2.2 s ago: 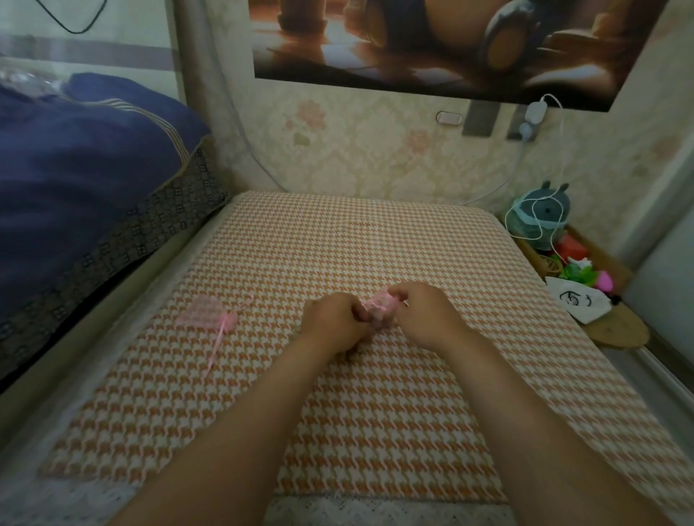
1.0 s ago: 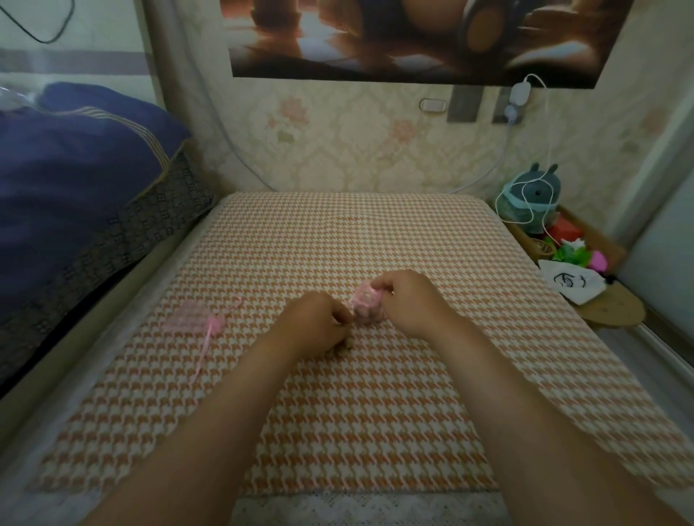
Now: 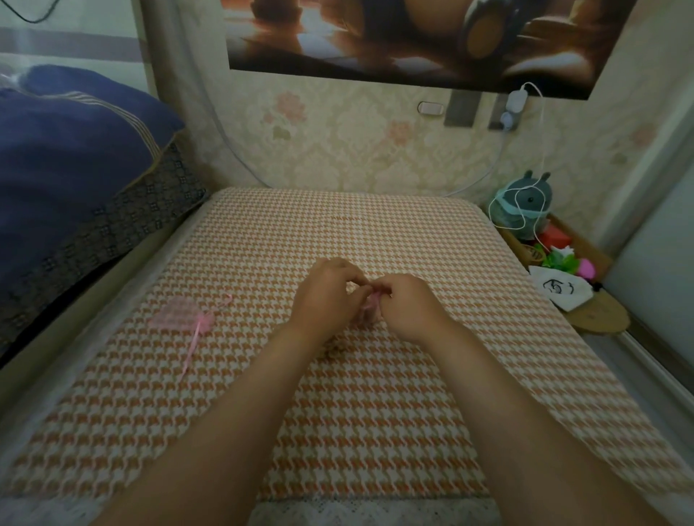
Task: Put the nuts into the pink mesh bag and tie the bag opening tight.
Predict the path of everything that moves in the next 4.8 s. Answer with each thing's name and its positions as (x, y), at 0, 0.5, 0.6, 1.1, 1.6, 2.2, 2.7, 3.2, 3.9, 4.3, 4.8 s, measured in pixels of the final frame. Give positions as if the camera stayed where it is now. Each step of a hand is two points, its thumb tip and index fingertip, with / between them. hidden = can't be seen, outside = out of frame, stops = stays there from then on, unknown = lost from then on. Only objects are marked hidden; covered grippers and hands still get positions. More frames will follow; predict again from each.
pink mesh drawstring bag: (370, 308) (357, 299) (351, 304) (301, 381) (301, 388) (301, 396) (303, 394) (304, 393) (298, 401) (299, 397) (299, 393)
left hand: (368, 286)/(368, 282) (372, 317)/(359, 273) (364, 326)/(352, 284) (308, 396)/(312, 363) (302, 391)/(302, 374) (287, 373)/(288, 377) (294, 387)/(294, 383) (295, 360)/(295, 373) (289, 364)/(301, 373) (285, 365)/(304, 367) (309, 399)/(298, 388)
right hand: (378, 294)/(363, 299) (376, 300)/(366, 281) (368, 306)/(359, 289) (319, 366)/(311, 364) (323, 370)/(312, 374) (311, 375)/(300, 379) (324, 370)/(299, 379) (347, 347)/(332, 338) (288, 365)/(290, 359) (303, 372)/(292, 372) (295, 376)/(289, 372)

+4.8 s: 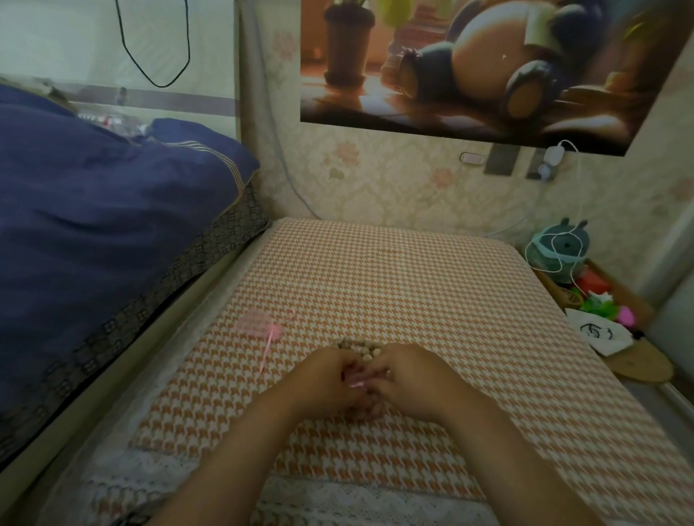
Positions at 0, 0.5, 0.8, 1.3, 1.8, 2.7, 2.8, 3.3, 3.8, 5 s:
pink mesh drawstring bag: (362, 394) (363, 390) (363, 389) (357, 386) (352, 388) (362, 414) (362, 413) (360, 412) (350, 396) (345, 380)
left hand: (369, 400)/(363, 389) (358, 392)/(359, 375) (329, 375)/(324, 387) (307, 359)/(299, 381) (307, 348)/(315, 366) (368, 366)/(374, 387) (369, 367)/(376, 387) (365, 361)/(367, 385) (353, 415)/(344, 381) (339, 363)/(343, 350)
right hand: (360, 379)/(352, 376) (377, 378)/(372, 372) (387, 373)/(382, 374) (397, 370)/(405, 387) (400, 388)/(403, 400) (370, 368)/(375, 372) (367, 369)/(370, 369) (358, 386)/(363, 400) (351, 375)/(354, 388) (353, 356)/(338, 353)

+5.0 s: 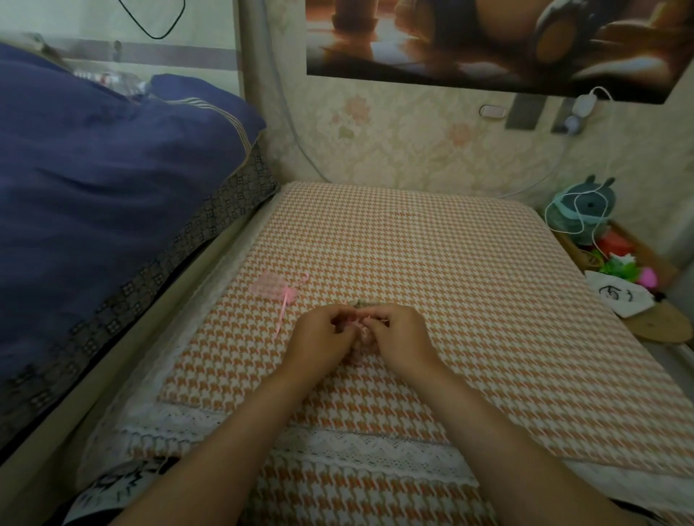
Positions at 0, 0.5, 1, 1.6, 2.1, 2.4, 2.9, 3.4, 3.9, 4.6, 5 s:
pink mesh drawstring bag: (361, 341) (359, 337) (358, 341) (366, 346) (369, 352) (365, 353) (365, 356) (365, 356) (359, 352) (360, 339) (360, 340)
left hand: (354, 324)/(358, 312) (363, 333)/(367, 340) (358, 321)/(362, 321) (357, 327)/(364, 312) (355, 328)/(360, 319) (354, 328)/(356, 324) (353, 337)/(352, 330) (351, 344)/(355, 346) (336, 332)/(336, 346) (340, 328)/(338, 338) (335, 331)/(334, 341)
right hand: (369, 318)/(354, 314) (365, 319)/(361, 320) (374, 309)/(370, 309) (361, 329)/(357, 326) (362, 329)/(361, 332) (362, 329)/(359, 338) (359, 335)/(354, 339) (359, 337)/(358, 346) (366, 341)/(366, 350) (383, 329)/(378, 338) (383, 335)/(379, 345)

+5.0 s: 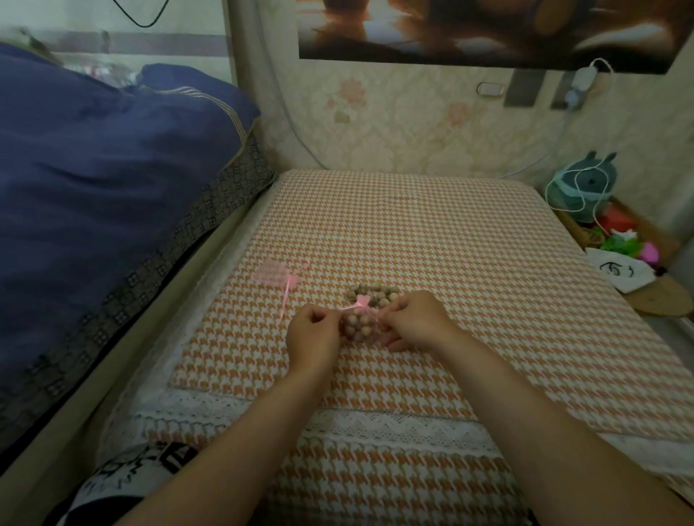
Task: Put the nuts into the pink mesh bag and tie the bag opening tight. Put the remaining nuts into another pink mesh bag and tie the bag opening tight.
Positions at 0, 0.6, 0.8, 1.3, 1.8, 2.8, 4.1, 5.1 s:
pink mesh drawstring bag: (361, 321) (374, 292) (408, 278) (462, 282) (458, 281) (450, 279) stops
pink mesh drawstring bag: (275, 275) (275, 275) (275, 275) (275, 275) (275, 275) (318, 274) (355, 291) (350, 302)
left hand: (337, 314)/(336, 323) (366, 307)/(358, 287) (402, 288)/(397, 273) (464, 304)/(456, 291) (386, 276)/(376, 251) (309, 272)/(312, 271) (353, 265)/(355, 260) (334, 284)/(339, 277)
right hand: (383, 316)/(380, 325) (378, 305)/(376, 289) (405, 280)/(407, 275) (462, 275)/(451, 278) (405, 269)/(398, 262) (333, 277)/(322, 260) (362, 278)/(359, 283) (360, 282)/(344, 290)

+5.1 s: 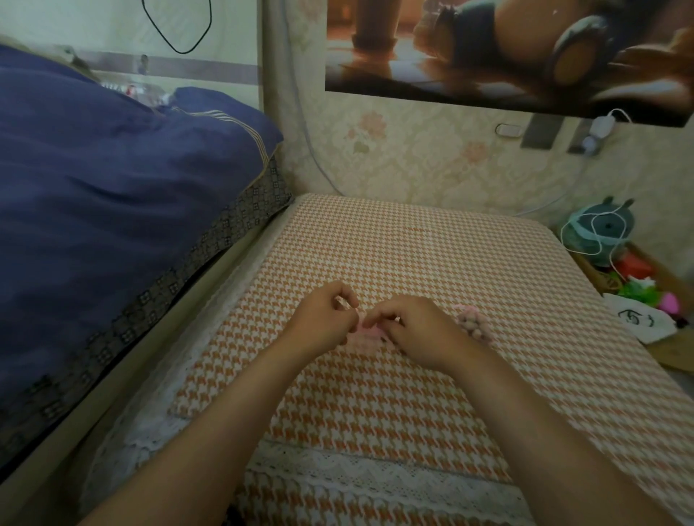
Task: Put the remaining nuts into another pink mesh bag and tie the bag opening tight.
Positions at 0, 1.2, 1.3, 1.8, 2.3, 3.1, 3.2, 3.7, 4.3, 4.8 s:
pink mesh drawstring bag: (365, 337) (366, 373) (368, 356) (373, 329) (389, 337) (385, 339) (377, 343) (375, 346) (377, 345) (390, 336)
left hand: (350, 317)/(356, 310) (360, 344)/(352, 352) (366, 327)/(347, 345) (367, 317)/(366, 318) (389, 326)/(386, 322) (375, 318)/(381, 322) (372, 318)/(377, 322) (372, 323)/(380, 317) (373, 321)/(384, 318) (381, 301)/(392, 299)
right hand: (377, 318)/(361, 324) (380, 352)/(370, 348) (387, 332)/(375, 315) (414, 355)/(412, 346) (398, 313)/(395, 303) (405, 320)/(387, 318) (416, 315)/(401, 307) (394, 339)/(397, 338) (379, 318)/(376, 311) (400, 305)/(417, 333)

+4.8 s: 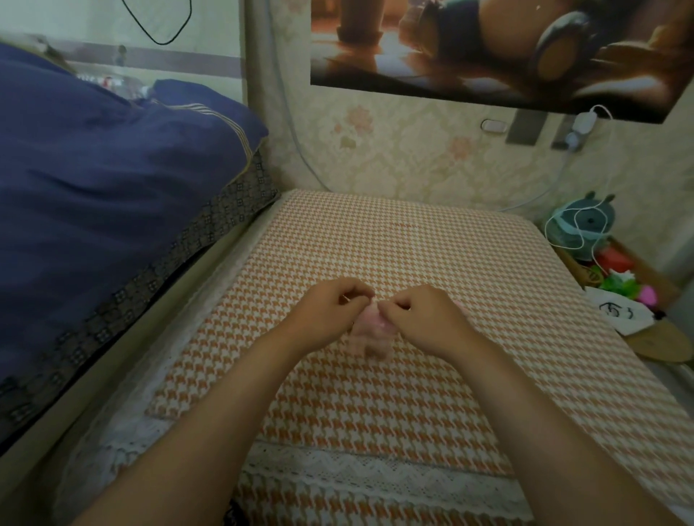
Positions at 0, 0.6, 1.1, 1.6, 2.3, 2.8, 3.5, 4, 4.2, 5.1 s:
pink mesh drawstring bag: (372, 332) (404, 330) (402, 330) (402, 328) (396, 329) (403, 332) (395, 327) (366, 332) (364, 331) (371, 328)
left hand: (364, 297)/(375, 295) (380, 328)/(375, 331) (411, 297)/(408, 288) (395, 296)/(398, 289) (376, 320)/(376, 317) (417, 305)/(415, 300) (389, 299)/(392, 308) (358, 304)/(370, 305) (354, 304)/(367, 301) (358, 303)/(368, 296)
right hand: (383, 301)/(400, 329) (420, 316)/(408, 313) (415, 315)/(405, 310) (419, 316)/(406, 304) (409, 316)/(397, 308) (416, 314)/(406, 320) (417, 300)/(406, 297) (389, 327)/(386, 322) (392, 313)/(388, 309) (392, 293)/(385, 287)

